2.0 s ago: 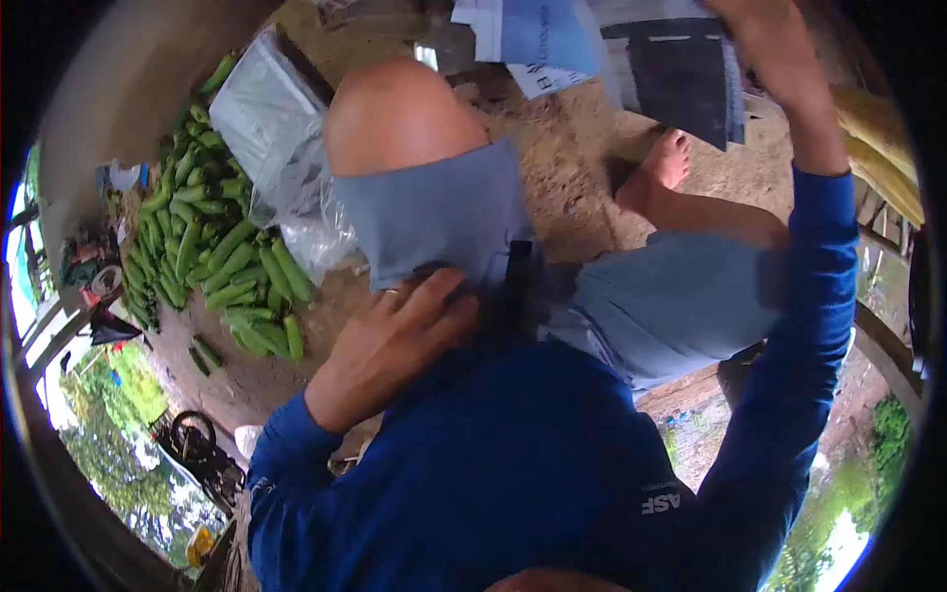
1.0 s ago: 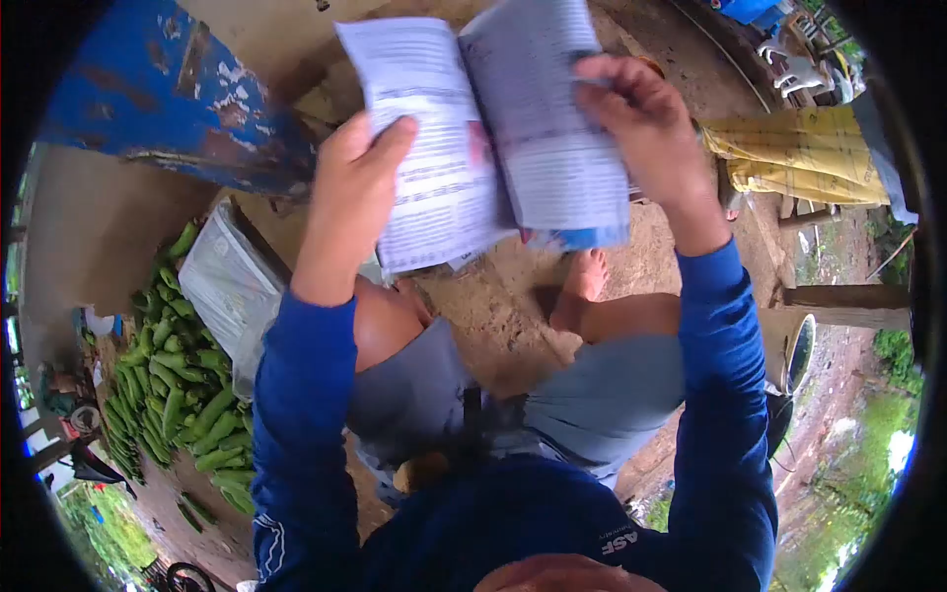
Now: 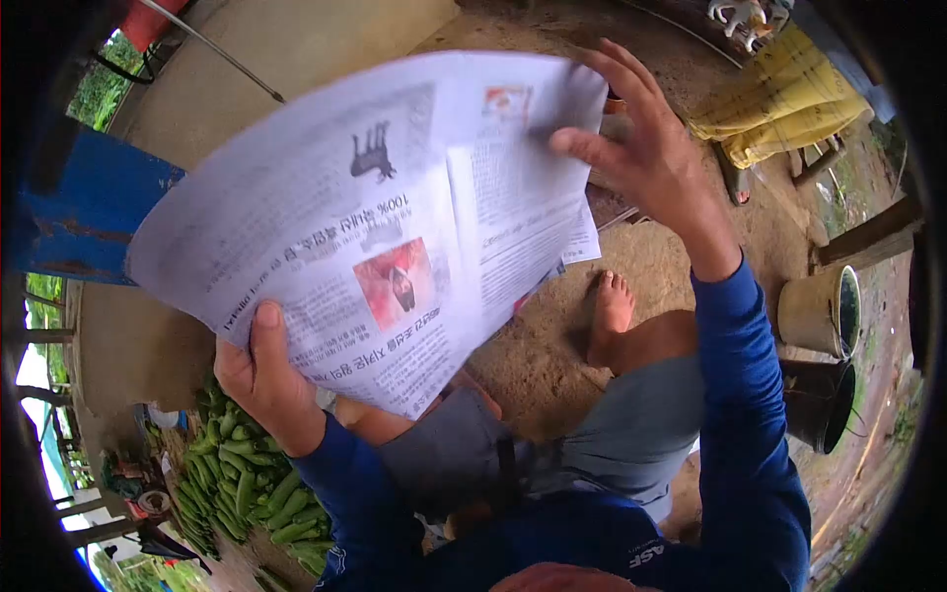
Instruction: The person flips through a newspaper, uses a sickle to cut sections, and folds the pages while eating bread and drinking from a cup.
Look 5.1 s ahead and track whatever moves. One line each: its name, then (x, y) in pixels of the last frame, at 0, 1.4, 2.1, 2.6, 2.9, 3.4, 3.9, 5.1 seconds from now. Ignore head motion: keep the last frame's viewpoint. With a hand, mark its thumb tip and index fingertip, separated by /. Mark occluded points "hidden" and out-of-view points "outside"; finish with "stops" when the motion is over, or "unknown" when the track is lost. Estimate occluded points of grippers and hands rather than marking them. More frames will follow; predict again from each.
newspaper sheet with text and goat picture: (414, 222) (444, 270) (452, 247) (435, 252) (427, 251) (423, 247) (416, 243) (409, 255)
sickle with wooden handle: hidden (554, 156) (554, 156) (554, 156) (531, 150) (536, 149) (516, 215) (534, 276)
left hand: (258, 305)/(245, 271) (282, 271)/(286, 247) (382, 260)/(358, 236) (445, 243)/(447, 235) (408, 242)/(417, 232) (399, 237)/(402, 224) (397, 229)/(399, 216) (408, 280)/(384, 244)
right hand: (566, 131)/(586, 69) (558, 209)/(554, 198) (488, 150)/(489, 147) (420, 148)/(416, 146) (544, 163)/(535, 148) (558, 165)/(557, 148) (589, 245)/(566, 204) (578, 285)/(557, 261)

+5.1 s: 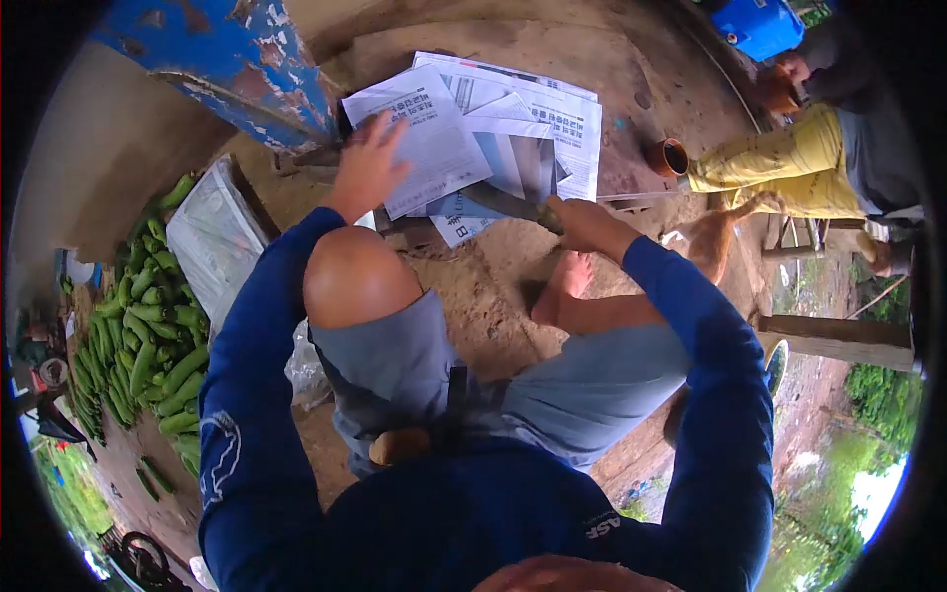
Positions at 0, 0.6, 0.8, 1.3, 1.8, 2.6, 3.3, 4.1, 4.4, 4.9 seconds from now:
newspaper sheet with text and goat picture: (422, 141) (425, 135) (422, 135) (422, 139) (423, 150) (432, 157) (440, 163) (444, 165) stops
sickle with wooden handle: (530, 212) (543, 193) (549, 190) (537, 226) (549, 199) (534, 213) (545, 179) (552, 171) (553, 157) (551, 150)
left hand: (408, 165)/(402, 119) (447, 211)/(458, 148) (446, 212)/(458, 151) (438, 216)/(454, 163) (446, 207)/(453, 154) unknown
right hand: (565, 237)/(554, 208) (592, 207)/(577, 183) (598, 201)/(584, 181) (584, 253)/(576, 224) (597, 203)/(589, 186) (573, 242)/(571, 215) (592, 198)/(589, 186) (592, 202)/(592, 178) (587, 183)/(586, 169) (589, 178)/(590, 163)

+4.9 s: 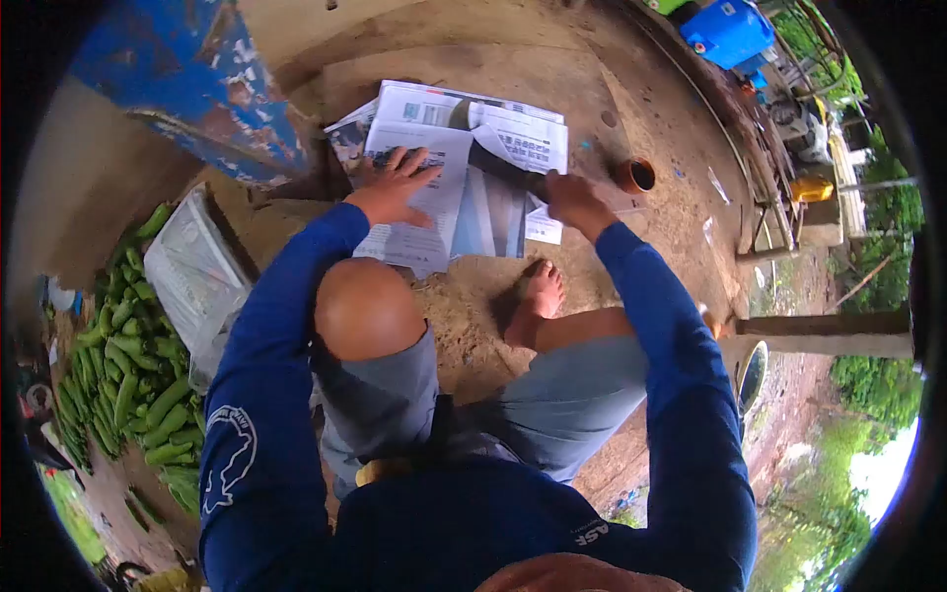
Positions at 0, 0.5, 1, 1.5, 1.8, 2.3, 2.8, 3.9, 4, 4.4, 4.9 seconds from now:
newspaper sheet with text and goat picture: (414, 200) (431, 188) (408, 197) (419, 186) (418, 200) (299, 248) (168, 286) (184, 275) stops
sickle with wooden handle: (518, 176) (531, 181) (502, 156) (500, 158) (499, 159) (499, 159) (498, 156) (507, 156) (505, 156) (503, 157) (497, 159)
clear plastic bag: (226, 373) (226, 373) (226, 373) (226, 373) (226, 373) (226, 373) (226, 373) (257, 368) stops
left hand: (428, 229)/(439, 171) (430, 225)/(434, 168) (366, 222)/(347, 205) (371, 208)/(356, 208) (366, 215)/(355, 213) (265, 293)/(266, 284) (164, 330)/(165, 328) (263, 374)/(242, 357) (268, 384)/(254, 364) (264, 383)/(257, 371) (266, 320)/(252, 299)
right hand: (556, 202)/(557, 187) (557, 222)/(566, 201) (516, 191)/(527, 173) (519, 196)/(528, 155) (519, 194)/(529, 152) (521, 195)/(530, 156) (523, 194)/(529, 154) (530, 191)/(536, 153) (528, 193)/(534, 154) (524, 192)/(528, 153) (523, 199)/(528, 159)

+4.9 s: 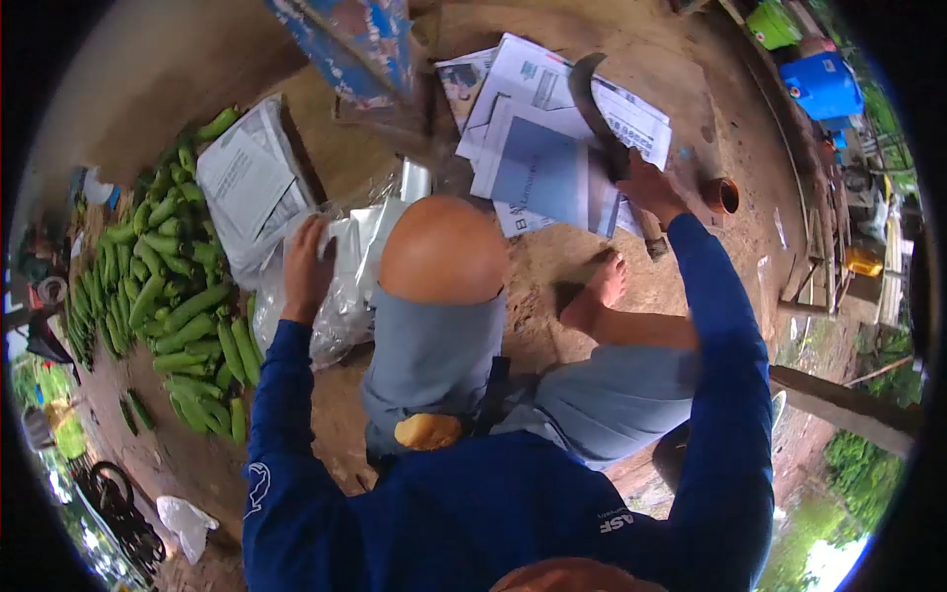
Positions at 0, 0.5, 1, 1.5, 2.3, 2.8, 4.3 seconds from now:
newspaper sheet with blue ad and flag photo: (545, 167) (551, 173) (564, 167) (552, 85) (605, 119) (640, 93) (627, 168)
sickle with wooden handle: (607, 141) (614, 146) (628, 137) (728, 217) stops
clear plastic bag: (337, 289) (397, 334) (397, 334) (397, 334) hidden hidden hidden
left hand: (332, 242)/(323, 216) (488, 194)/(510, 175) (483, 134)/(504, 124) (452, 19)/(456, 18) (673, 114)/(668, 103) (697, 204)/(697, 143) (680, 184)/(666, 151)
right hand: (621, 186)/(632, 149) (629, 184)/(635, 163) (631, 170)/(638, 156) (697, 108)/(653, 102) (744, 102)/(739, 87) (718, 172)/(688, 142) (717, 182)/(668, 158)

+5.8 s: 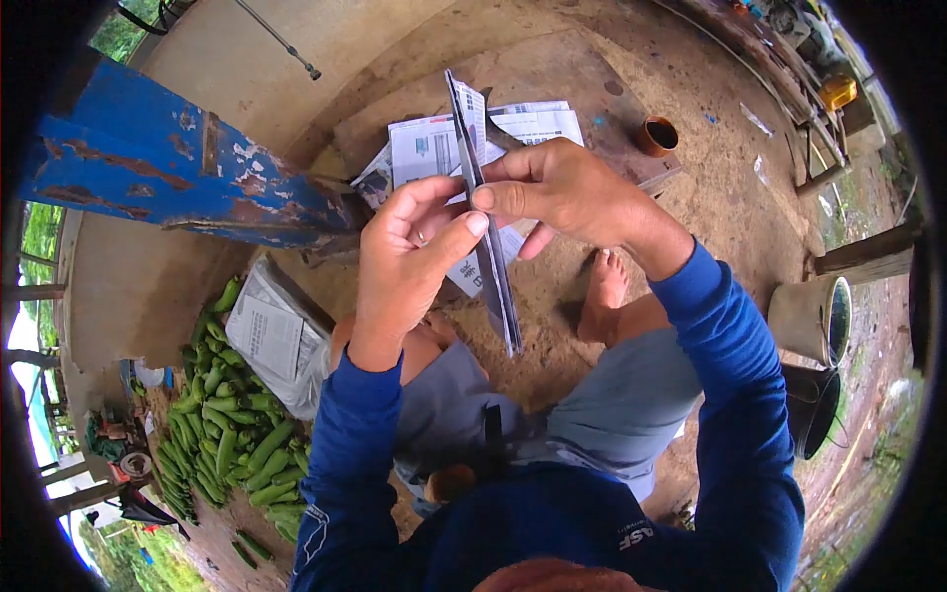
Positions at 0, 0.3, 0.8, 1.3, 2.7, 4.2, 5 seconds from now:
newspaper sheet with blue ad and flag photo: (481, 215) (480, 210) (489, 200) (414, 268) (377, 258) (341, 157) (334, 153)
left hand: (478, 219)/(463, 187) (483, 220)/(462, 188) (492, 223)/(471, 186) (383, 206)/(384, 183) (321, 219)/(320, 197) (351, 208)/(344, 193) (343, 207)/(332, 191)
right hand: (479, 199)/(475, 194) (479, 197)/(473, 198) (481, 205)/(482, 208) (497, 222)/(490, 217) (617, 291)/(618, 270) (615, 259)/(636, 235) (610, 260)/(629, 233)

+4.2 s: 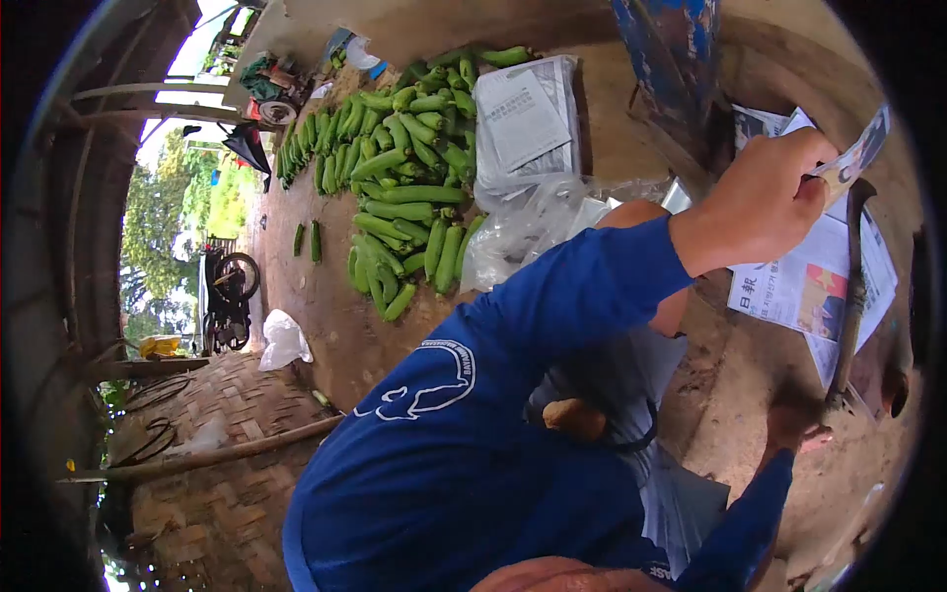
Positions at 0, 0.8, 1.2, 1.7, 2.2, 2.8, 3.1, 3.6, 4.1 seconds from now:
newspaper sheet with blue ad and flag photo: (855, 155) (861, 150) (860, 157) (876, 212) (835, 234) (870, 175) (873, 183) (867, 187) (866, 180)
left hand: (819, 191)/(822, 170) (820, 182)/(824, 159) (814, 191)/(824, 170) (844, 221)/(852, 196) (837, 208)/(839, 179) (821, 196)/(837, 179) (828, 204)/(843, 187) (823, 203)/(836, 191) (817, 202)/(828, 190)
right hand: (796, 406)/(820, 415) (793, 401)/(818, 406) (790, 405)/(817, 409) (798, 404)/(822, 412) (805, 408)/(823, 424) (798, 407)/(819, 416) (795, 407)/(813, 416) (795, 405)/(809, 412) (789, 408)/(799, 415)

